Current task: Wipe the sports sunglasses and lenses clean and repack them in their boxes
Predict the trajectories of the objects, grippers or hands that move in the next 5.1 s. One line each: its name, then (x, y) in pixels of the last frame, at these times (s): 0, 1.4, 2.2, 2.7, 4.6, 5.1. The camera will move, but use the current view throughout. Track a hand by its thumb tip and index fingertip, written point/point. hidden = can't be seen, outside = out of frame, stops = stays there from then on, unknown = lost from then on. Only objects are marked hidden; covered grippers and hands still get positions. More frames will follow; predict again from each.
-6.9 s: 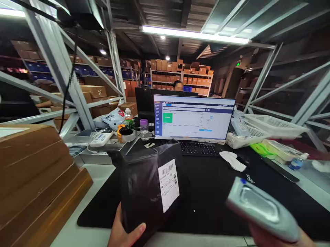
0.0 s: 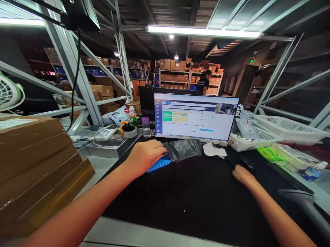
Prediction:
black plastic mailer bag: (173, 152) (170, 148) (170, 147) (171, 168) (163, 197) (156, 187)
blue sunglasses box: hidden (182, 155) (177, 152) (183, 151) (182, 170) (207, 178)
blue sunglasses box: (159, 163) (159, 163) (159, 162) (158, 159) (160, 173) (179, 167)
thin black utility knife: hidden (250, 171) hidden hidden hidden (230, 170)
left hand: (163, 153)/(164, 154) (151, 139)/(150, 140) (147, 161)/(159, 159) (143, 157)/(152, 151) (161, 209)/(137, 174) (157, 208)/(140, 174)

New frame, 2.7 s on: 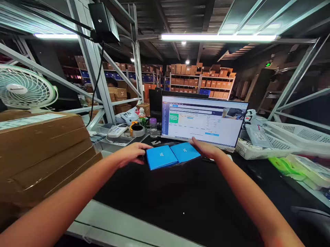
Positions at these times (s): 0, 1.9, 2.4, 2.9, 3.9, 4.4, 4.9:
black plastic mailer bag: (173, 168) (164, 194) (159, 185) (162, 184) (137, 165) (129, 145) (134, 141)
blue sunglasses box: (186, 152) (183, 171) (208, 182) (231, 194) (226, 193) stops
blue sunglasses box: (161, 158) (162, 172) (180, 167) (181, 166) (182, 135) (168, 169) (162, 179)
left hand: (148, 154)/(156, 150) (160, 207)/(141, 170) (157, 206)/(144, 171) (154, 198)/(144, 170) (125, 177)/(109, 165) (129, 158)/(116, 144) unknown

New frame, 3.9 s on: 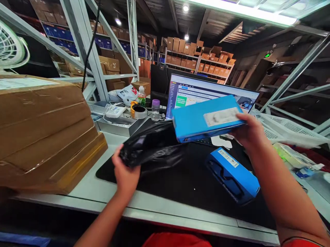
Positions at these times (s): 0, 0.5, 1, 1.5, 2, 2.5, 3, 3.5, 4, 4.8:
black plastic mailer bag: (152, 148) (135, 127) (128, 126) (119, 124) stops
blue sunglasses box: (233, 174) (233, 174) (233, 174) (233, 174) (233, 174) (233, 174) (240, 175) (221, 162) (204, 159) (207, 163)
blue sunglasses box: (208, 119) (184, 151) (178, 160) (172, 168) (143, 155) (139, 153) (134, 152) stops
thin black utility knife: (234, 160) (234, 160) (234, 160) (234, 160) (234, 160) (234, 160) (236, 164) (244, 155) (241, 152) (235, 146)
left hand: (139, 158)/(121, 146) (138, 140)/(123, 124) unknown
right hand: (234, 117)/(228, 107) (205, 154)/(197, 155) (194, 190)/(210, 156) (178, 199)/(191, 164) (151, 194)/(158, 158) (203, 188)/(194, 176) (244, 173)/(242, 165) (247, 161)/(246, 160) (240, 151)/(238, 153) (230, 143)/(229, 141)

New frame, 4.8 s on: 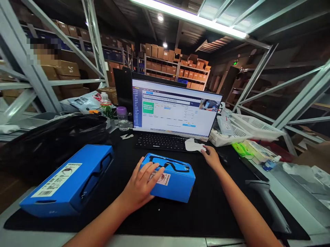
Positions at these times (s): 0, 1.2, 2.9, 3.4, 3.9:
blue sunglasses box: (169, 177) (169, 181) (172, 191) (170, 194) (172, 192)
thin black utility knife: (206, 150) (211, 158) stops
left hand: (153, 184)/(165, 169) (170, 189)/(165, 169) (176, 145)/(170, 131) (179, 144)/(175, 131) (150, 169)/(156, 146)
right hand: (200, 148)/(199, 145) (184, 192)/(173, 159) unknown

